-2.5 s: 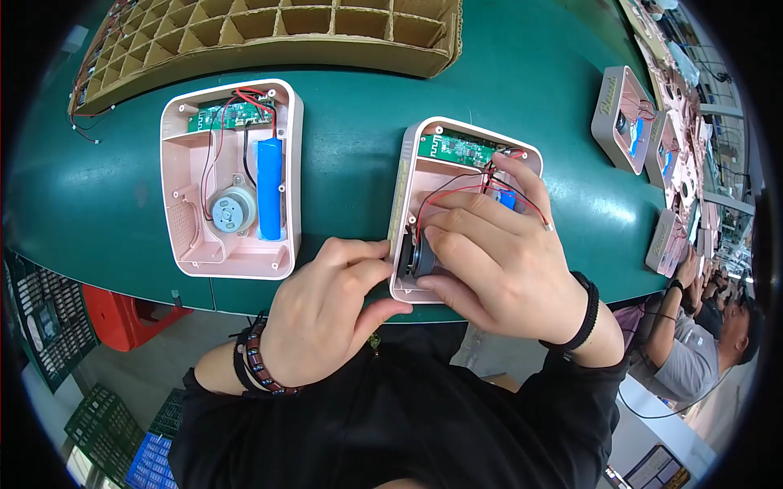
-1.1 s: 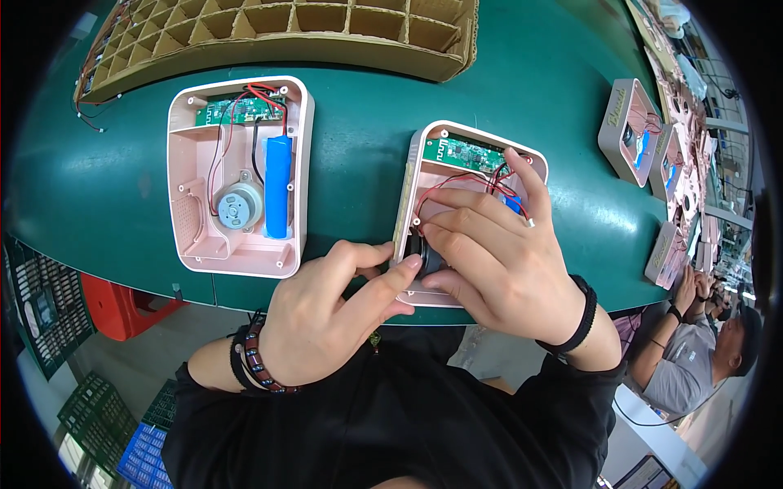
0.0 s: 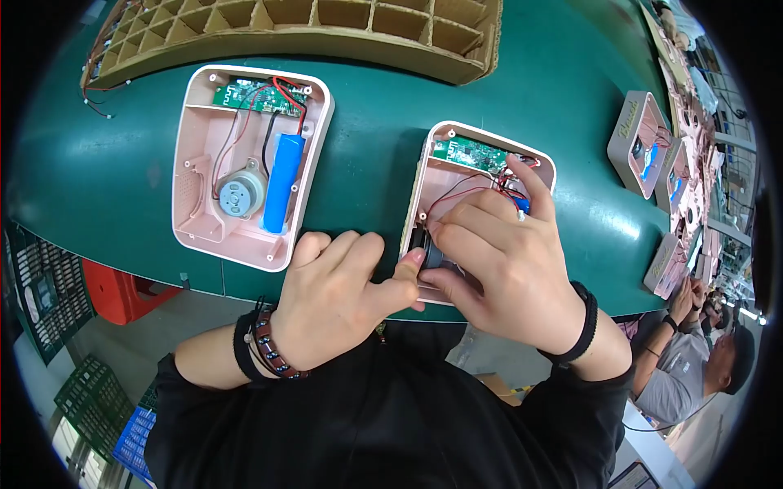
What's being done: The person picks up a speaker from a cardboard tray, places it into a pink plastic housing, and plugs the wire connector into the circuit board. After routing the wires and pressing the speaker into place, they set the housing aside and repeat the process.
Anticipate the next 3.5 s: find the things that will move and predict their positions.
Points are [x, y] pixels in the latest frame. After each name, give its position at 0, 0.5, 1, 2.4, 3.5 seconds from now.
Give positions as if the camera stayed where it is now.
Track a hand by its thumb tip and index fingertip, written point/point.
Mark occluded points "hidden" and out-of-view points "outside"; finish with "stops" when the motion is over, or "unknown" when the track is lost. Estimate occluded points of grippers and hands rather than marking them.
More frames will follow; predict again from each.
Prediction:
pink plastic housing: [475, 214] [497, 242] [493, 235] [512, 251] [512, 251]
black speaker with wires: [427, 249] [460, 272] [459, 268] [472, 279] [479, 290]
left hand: [400, 295]/[407, 259] [437, 310]/[447, 273] [428, 311]/[440, 267] [477, 229]/[480, 214] [488, 233]/[496, 220]
right hand: [435, 273]/[443, 249] [458, 293]/[468, 263] [538, 253]/[552, 240] [554, 183]/[563, 143] [601, 198]/[601, 183]

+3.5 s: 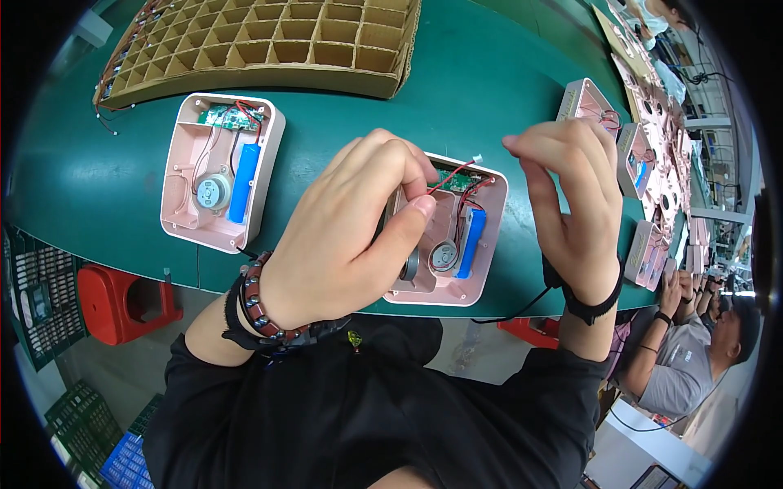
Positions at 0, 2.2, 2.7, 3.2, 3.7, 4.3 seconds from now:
left hand: [409, 210]/[413, 196] [419, 273]/[446, 228] [418, 267]/[449, 236] [413, 261]/[444, 232] [414, 296]/[443, 230] [422, 295]/[451, 233]
right hand: [521, 165]/[505, 142] [471, 216]/[475, 204] [470, 213]/[477, 208] [471, 215]/[472, 212] [457, 240]/[467, 220] [452, 253]/[458, 205]

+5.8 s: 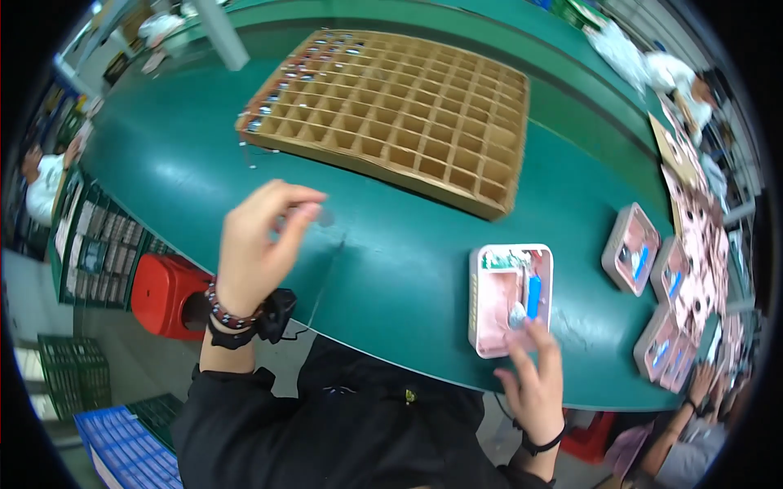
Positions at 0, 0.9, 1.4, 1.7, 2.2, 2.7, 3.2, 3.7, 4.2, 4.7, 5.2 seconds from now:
pink plastic housing: [511, 300] [494, 297] [500, 298] [500, 298] [500, 298] [500, 298] [496, 295] stops
black speaker with wires: hidden hidden [302, 44] [473, 178] [534, 336] [531, 319] [470, 322] [462, 323] [461, 318] stops
left hand: [311, 209]/[313, 195] [305, 76]/[307, 71] outside [510, 18]/[505, 25] [598, 161]/[586, 160] [577, 135]/[566, 140] [424, 352]/[432, 305] [448, 357]/[437, 319] [448, 360]/[443, 312] [440, 354]/[446, 316] [437, 355]/[451, 315]
right hand: [500, 374]/[507, 338] [489, 375]/[501, 339] [511, 374]/[519, 334] [506, 297]/[550, 224] [497, 362]/[522, 286] [503, 344]/[541, 299] [479, 341]/[489, 328] [469, 345]/[481, 324] [470, 340]/[476, 317] [471, 334]/[473, 314] [504, 300]/[495, 279]

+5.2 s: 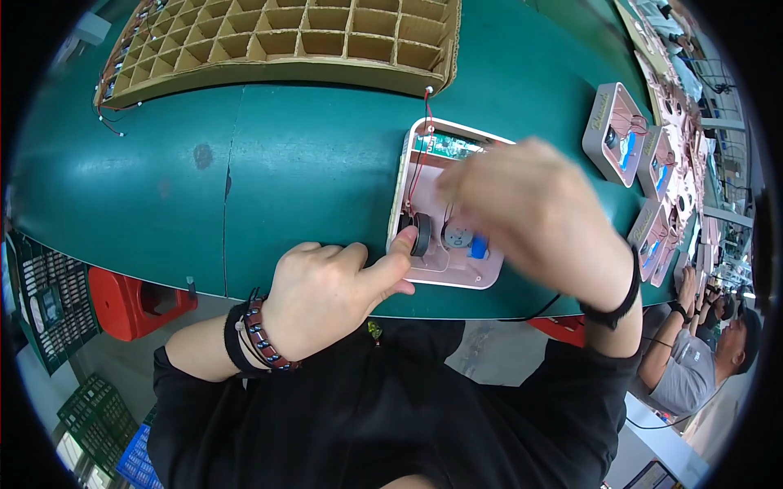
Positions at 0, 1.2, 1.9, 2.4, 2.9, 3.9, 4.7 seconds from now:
black speaker with wires: [416, 233] [416, 239] [417, 244] [415, 237] [414, 248] [420, 251] [423, 256]
left hand: [394, 289]/[401, 236] [442, 156]/[432, 145] [451, 162]/[442, 156] [438, 170]/[441, 145] [419, 207]/[438, 184] [420, 207]/[430, 192] [422, 212]/[430, 198]
right hand: [471, 212]/[454, 186] [476, 119]/[478, 79] [493, 164]/[490, 147] [488, 181]/[484, 166] [493, 194]/[492, 178] [502, 180]/[495, 170] [492, 196]/[487, 178]

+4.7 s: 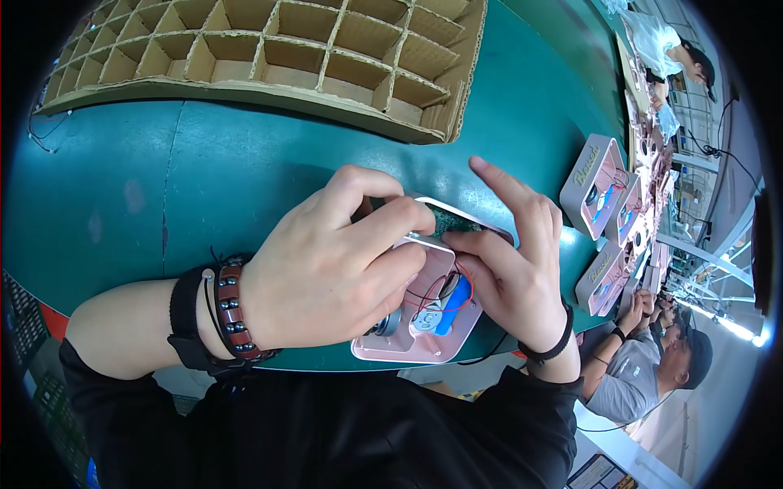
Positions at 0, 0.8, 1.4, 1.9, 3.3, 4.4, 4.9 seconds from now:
pink plastic housing: [426, 279] [413, 278] [411, 272] [409, 263] [585, 263] stops
black speaker with wires: [385, 323] [377, 318] [373, 314] [379, 308] hidden hidden hidden
pink plastic housing: hidden hidden hidden hidden hidden [299, 290] [335, 283]
left hand: [385, 274]/[397, 263] [380, 270]/[388, 260] [382, 265]/[386, 257] [388, 261]/[398, 238] unknown
right hand: [461, 255]/[460, 240] [460, 235]/[445, 195] [432, 225]/[421, 196] [451, 261]/[467, 212] [453, 311]/[453, 291] [349, 347]/[334, 327] [355, 357]/[350, 330]

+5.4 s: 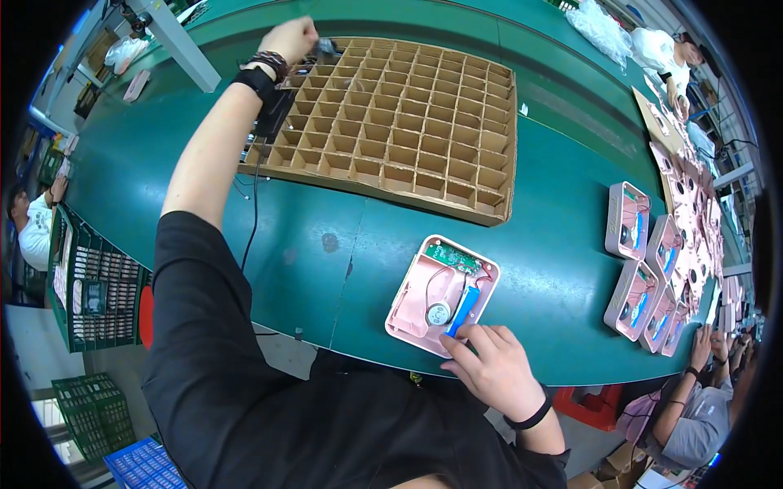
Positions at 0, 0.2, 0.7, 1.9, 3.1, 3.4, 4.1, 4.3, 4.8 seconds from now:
black speaker with wires: [325, 49] [338, 9] [434, 331] [419, 323] [419, 318] stops
left hand: [311, 35]/[307, 33] outside [421, 306]/[414, 303] [394, 346]/[430, 256] [383, 341]/[429, 259] [382, 342]/[429, 262] [393, 342]/[411, 325] [374, 333]/[390, 331] [386, 315]/[405, 301]
right hand: [448, 366]/[449, 340] [472, 351]/[473, 322] [426, 355]/[431, 320] [432, 342]/[435, 324] [427, 334]/[431, 313] [424, 337]/[431, 312] [424, 335]/[432, 314] [418, 335]/[426, 314] [438, 324]/[437, 306]

